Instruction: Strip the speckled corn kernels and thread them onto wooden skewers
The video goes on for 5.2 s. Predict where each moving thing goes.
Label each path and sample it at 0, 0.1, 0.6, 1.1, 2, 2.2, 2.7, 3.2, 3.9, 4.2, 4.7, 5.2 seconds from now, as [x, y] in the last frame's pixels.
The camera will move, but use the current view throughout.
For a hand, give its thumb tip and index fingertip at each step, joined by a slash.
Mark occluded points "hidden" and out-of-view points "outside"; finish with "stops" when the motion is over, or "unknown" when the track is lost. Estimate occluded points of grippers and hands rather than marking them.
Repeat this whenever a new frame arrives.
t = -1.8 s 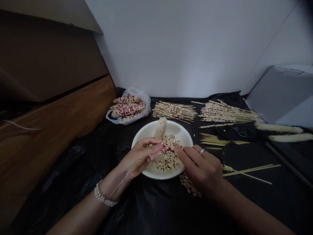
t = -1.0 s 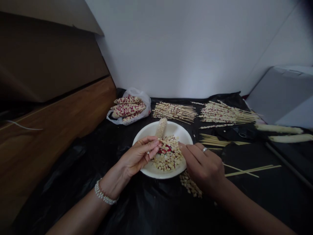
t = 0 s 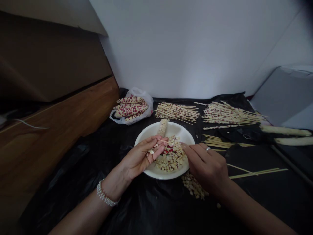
left hand: [157, 142]/[160, 136] [157, 141]/[160, 134] [158, 141]/[161, 135] [158, 141]/[160, 136] [166, 148]/[167, 143] [160, 155]/[166, 138] [158, 142]/[162, 138] [158, 143]/[163, 135] [158, 141]/[161, 136] [158, 142]/[161, 136] [160, 141]/[161, 137] [163, 144]/[164, 140]

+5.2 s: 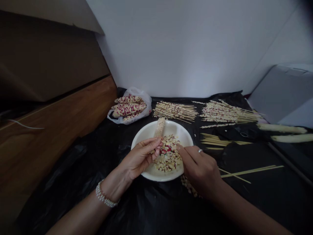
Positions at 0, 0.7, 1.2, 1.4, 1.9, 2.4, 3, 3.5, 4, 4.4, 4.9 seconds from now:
wooden skewer threaded with corn kernels: [175, 146] [176, 146] [175, 147] [175, 146] [175, 146] [175, 147] [176, 147] [175, 147] [175, 146] [174, 148] [187, 145]
handful of loose corn kernels: [152, 151] [151, 149] [149, 149] [149, 151] [149, 150] [148, 151] [147, 152] [148, 152] [150, 152] [146, 149] [142, 147]
left hand: [160, 143]/[162, 139] [158, 152]/[163, 137] [154, 142]/[159, 136] [157, 148]/[161, 136] [154, 141]/[160, 134] [155, 142]/[158, 136] [154, 141]/[156, 135] [156, 142]/[157, 136] [156, 142]/[158, 138] [162, 144]/[163, 141] [147, 134]/[148, 130]
right hand: [185, 156]/[177, 146] [185, 153]/[179, 144] [184, 155]/[178, 145] [184, 155]/[178, 145] [184, 155]/[178, 145] [184, 154]/[178, 145] [185, 154]/[179, 145] [184, 155]/[178, 146] [184, 156]/[178, 146] [183, 155]/[176, 146] [188, 151]/[189, 140]

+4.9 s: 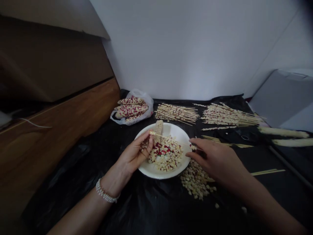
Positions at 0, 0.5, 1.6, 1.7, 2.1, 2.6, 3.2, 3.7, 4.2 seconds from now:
wooden skewer threaded with corn kernels: [188, 146] [184, 148] [176, 147] [181, 148] [180, 148] [177, 144] [175, 144] stops
handful of loose corn kernels: [144, 146] hidden [159, 157] [158, 152] [155, 150] [150, 153] [150, 154] [150, 154] hidden
left hand: [149, 135]/[150, 130] [154, 137]/[155, 133] [165, 151]/[170, 143] [160, 158]/[169, 141] [160, 147]/[165, 140] [157, 144]/[161, 137] stops
right hand: [189, 151]/[190, 141] [188, 152]/[188, 156] [185, 154]/[178, 143] [188, 153]/[182, 142] [188, 151]/[181, 139] [190, 154]/[178, 141] [189, 155]/[177, 142] stops

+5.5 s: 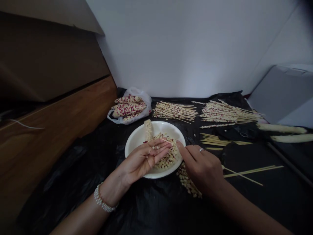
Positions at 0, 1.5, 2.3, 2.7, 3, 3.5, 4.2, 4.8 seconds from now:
handful of loose corn kernels: [155, 148] [150, 152] [152, 151] [154, 150] [154, 150] [151, 154] stops
left hand: [159, 154]/[164, 141] [156, 142]/[159, 137] [159, 144]/[160, 139] [166, 149]/[164, 145] [159, 160]/[164, 140] [155, 141]/[159, 141] [153, 140]/[157, 138] [156, 142]/[157, 137]
right hand: [186, 153]/[178, 142] [187, 155]/[176, 142] [185, 155]/[176, 144] [180, 157]/[174, 147] [186, 154]/[178, 143] stops

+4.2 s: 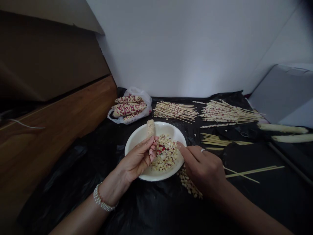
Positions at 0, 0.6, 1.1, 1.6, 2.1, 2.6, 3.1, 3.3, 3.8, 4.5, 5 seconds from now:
wooden skewer threaded with corn kernels: [175, 146] [174, 146] [174, 145] [173, 146] [173, 149] [177, 145] [170, 153] [171, 152] [173, 149] [175, 146] [174, 146]
handful of loose corn kernels: [151, 153] [151, 152] [150, 152] [151, 151] [153, 150] [154, 148] [152, 155] [154, 153] [154, 151] [151, 153] [151, 153]
left hand: [153, 140]/[157, 138] [156, 142]/[158, 137] [157, 142]/[158, 137] [160, 142]/[160, 139] [165, 146]/[165, 144] [159, 154]/[163, 140] [157, 142]/[159, 140] [160, 150]/[162, 139] [160, 151]/[163, 140] [156, 145]/[159, 137] [157, 145]/[158, 138]
right hand: [186, 155]/[178, 144] [186, 156]/[177, 144] [186, 156]/[177, 144] [186, 157]/[177, 145] [183, 157]/[175, 147] [188, 154]/[179, 143] [182, 161]/[173, 150] [182, 160]/[173, 149] [184, 158]/[175, 147] [187, 155]/[178, 145] [188, 156]/[177, 146]

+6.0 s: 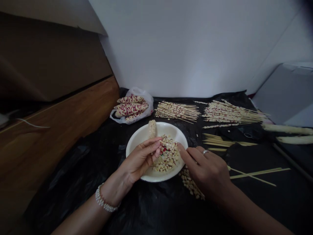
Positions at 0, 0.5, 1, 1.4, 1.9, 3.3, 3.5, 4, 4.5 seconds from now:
handful of loose corn kernels: hidden hidden hidden hidden [158, 147] [151, 154] stops

